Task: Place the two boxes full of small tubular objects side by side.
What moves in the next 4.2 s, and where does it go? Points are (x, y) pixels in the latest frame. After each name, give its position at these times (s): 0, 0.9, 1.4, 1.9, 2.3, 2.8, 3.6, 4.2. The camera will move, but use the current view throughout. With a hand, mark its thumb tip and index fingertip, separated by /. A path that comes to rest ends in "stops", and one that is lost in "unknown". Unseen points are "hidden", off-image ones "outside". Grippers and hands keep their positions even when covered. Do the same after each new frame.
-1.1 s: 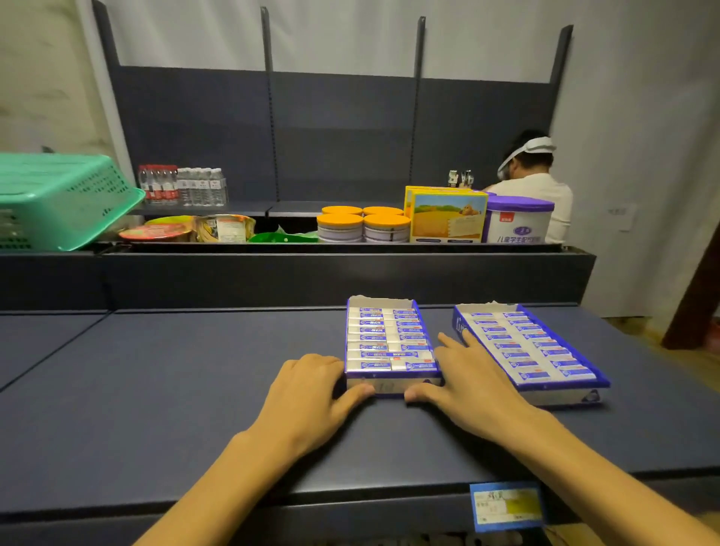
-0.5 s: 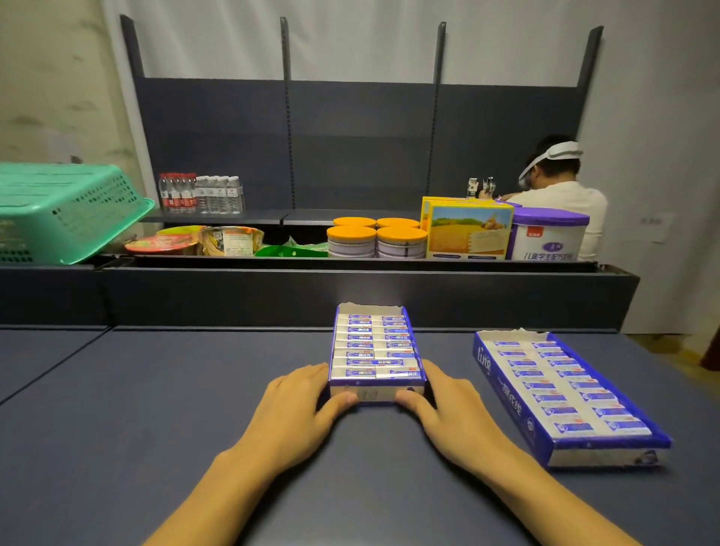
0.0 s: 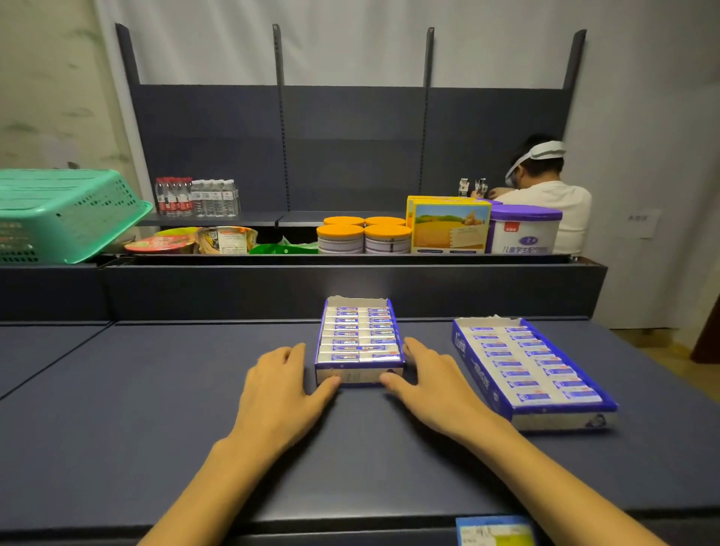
blue open box of gum packs: (526, 370) (540, 373) (503, 356) (447, 339) (442, 335) (444, 336) (446, 338) (439, 339)
left hand: (341, 375)/(315, 355) (565, 437)/(508, 387) (506, 400)/(461, 374) (361, 375)/(319, 346) (359, 379)/(345, 351) (361, 379)/(345, 351) (364, 380)/(340, 350) (311, 345)/(311, 345)
right hand: (380, 371)/(387, 342) (574, 437)/(558, 373) (523, 404)/(522, 362) (455, 376)/(462, 346) (450, 373)/(456, 337) (450, 379)/(463, 340) (451, 382)/(459, 341) (472, 328)/(474, 309)

